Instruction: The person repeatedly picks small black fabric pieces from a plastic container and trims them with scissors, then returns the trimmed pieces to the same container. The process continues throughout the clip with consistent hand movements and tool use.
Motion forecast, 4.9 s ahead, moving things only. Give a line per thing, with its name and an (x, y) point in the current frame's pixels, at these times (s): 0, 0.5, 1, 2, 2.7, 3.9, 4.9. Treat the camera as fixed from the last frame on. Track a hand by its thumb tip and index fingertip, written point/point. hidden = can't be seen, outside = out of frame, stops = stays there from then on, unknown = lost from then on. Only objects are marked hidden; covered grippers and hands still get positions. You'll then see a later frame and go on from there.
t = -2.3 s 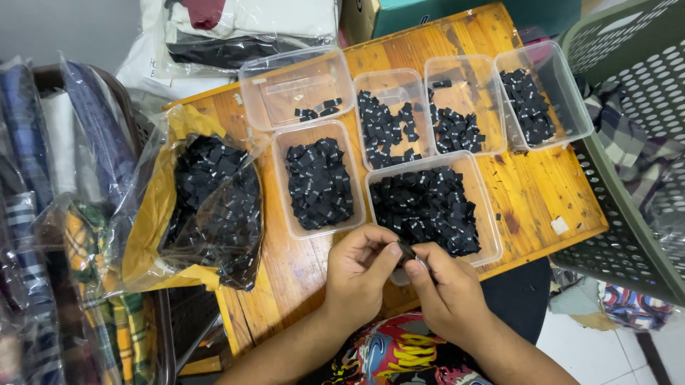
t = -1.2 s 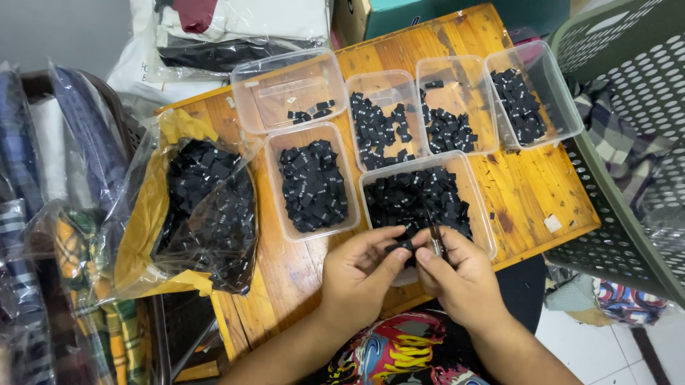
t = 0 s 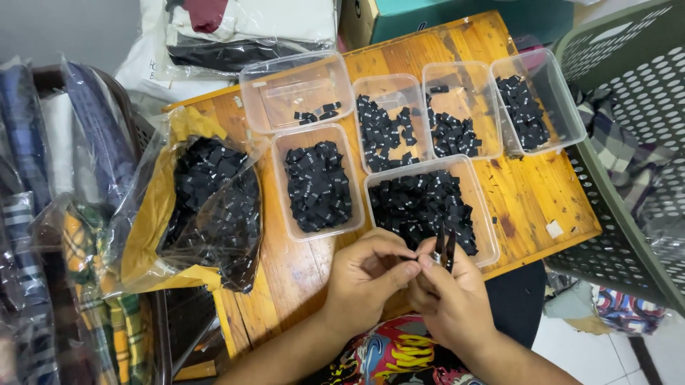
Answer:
black thread snips: (446, 250) (473, 245) (434, 262) (440, 273) stops
right hand: (424, 257)/(418, 259) (459, 257)/(447, 239) (442, 273)/(423, 269) (434, 278)/(430, 263) (431, 276)/(428, 268) stops

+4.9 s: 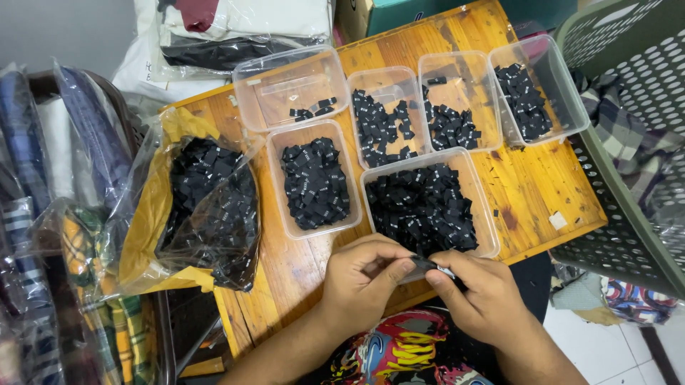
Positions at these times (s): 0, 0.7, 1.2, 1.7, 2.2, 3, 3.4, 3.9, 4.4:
black thread snips: (440, 269) (441, 270) (439, 272) (439, 271) (463, 240) (455, 252) (431, 256) (416, 261) (415, 261)
small black fabric label: (415, 258) (415, 259) (415, 261) (414, 260) (432, 246) (417, 254) (410, 251) (398, 250) (400, 250)
left hand: (412, 261)/(414, 258) (412, 261)/(415, 259) (414, 264)/(415, 261) (414, 263)/(415, 261) (410, 258)/(412, 235) (416, 266)/(417, 240) (403, 254)/(405, 251) (393, 253)/(395, 253) (395, 254)/(399, 254)
right hand: (431, 273)/(427, 267) (431, 275)/(428, 268) (430, 277)/(424, 270) (430, 277)/(425, 270) (472, 247)/(445, 246) (428, 259)/(429, 259) (428, 265)/(413, 259) (418, 273)/(404, 264) (417, 271)/(406, 264)

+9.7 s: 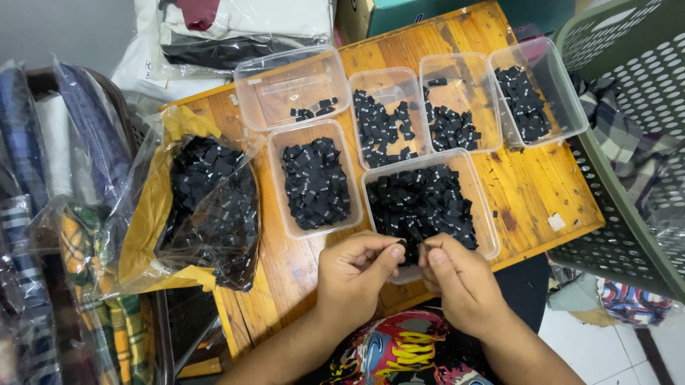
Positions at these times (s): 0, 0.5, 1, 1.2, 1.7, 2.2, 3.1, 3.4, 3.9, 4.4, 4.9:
black thread snips: (423, 246) (415, 252) (412, 252) (411, 252) (413, 252) (412, 253) (450, 194) (433, 134) (445, 134) (539, 125) (517, 199)
small black fabric label: (408, 248) (405, 247) (404, 247) (404, 247) (404, 247) (405, 248) (421, 189) (409, 146) (410, 155) (499, 139) hidden
left hand: (400, 250)/(401, 247) (396, 246)/(401, 248) (395, 245)/(400, 249) (395, 246)/(400, 249) (396, 246)/(399, 249) (397, 248)/(400, 249) (401, 251)/(384, 204) (392, 244)/(390, 215) (395, 243)/(399, 229) (392, 243)/(398, 234) (386, 243)/(392, 230)
right hand: (432, 254)/(422, 271) (424, 255)/(413, 277) (420, 258)/(414, 278) (419, 258)/(415, 278) (423, 256)/(413, 278) (420, 258)/(417, 280) (420, 198)/(421, 205) (417, 138)/(424, 150) (419, 151)/(427, 153) (511, 140)/(527, 174) (492, 193)/(496, 197)

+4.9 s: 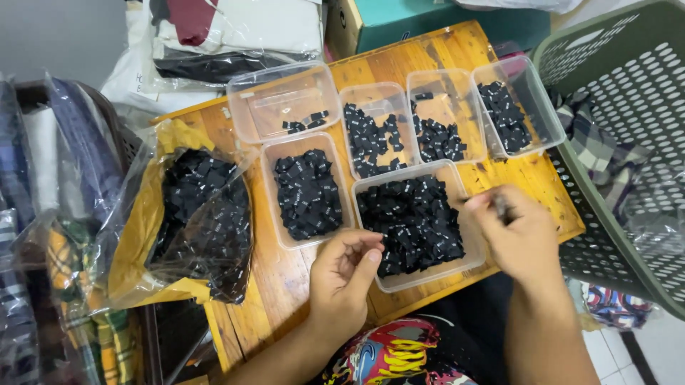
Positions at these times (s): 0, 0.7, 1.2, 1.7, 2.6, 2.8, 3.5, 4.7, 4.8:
black thread snips: (501, 207) (486, 206) (445, 216) (444, 202) (464, 198) (460, 209) (451, 224) (474, 258) (475, 260)
large clear plastic tub of black labels: (417, 225) (417, 225) (417, 225) (417, 225) (419, 226) (414, 237) stops
left hand: (377, 252)/(382, 239) (371, 253)/(374, 235) (368, 251)/(371, 234) (369, 250)/(372, 233) (378, 252)/(379, 235) (381, 253)/(383, 238) (361, 250)/(363, 236) (398, 260)/(395, 240) (401, 263)/(397, 242)
right hand: (477, 201)/(481, 205) (459, 221)/(483, 230) (434, 225)/(442, 222) (450, 213)/(446, 199) (458, 213)/(462, 208) (453, 216)/(459, 209) (426, 232)/(426, 221) (419, 250)/(466, 261) (420, 251)/(466, 262)

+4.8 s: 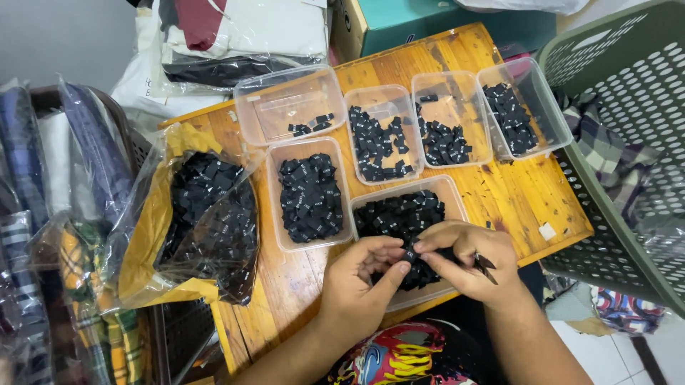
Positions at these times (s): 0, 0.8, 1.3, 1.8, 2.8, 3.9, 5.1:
black thread snips: (481, 262) (480, 241) (478, 239) (477, 234) (458, 245) (417, 252) (406, 266)
small black fabric label: (411, 255) (411, 251) (413, 254) (412, 256) (398, 249) (394, 242) (389, 255)
left hand: (406, 265)/(402, 244) (403, 264)/(401, 245) (405, 265)/(401, 249) (405, 265)/(404, 255) (393, 256)/(391, 253) (386, 250)/(389, 244) (388, 262)/(389, 260)
right hand: (425, 253)/(471, 265) (423, 255)/(464, 250) (422, 259)/(463, 252) (426, 255)/(462, 249) (428, 245)/(447, 253) (428, 263)/(405, 263) (410, 276)/(394, 270)

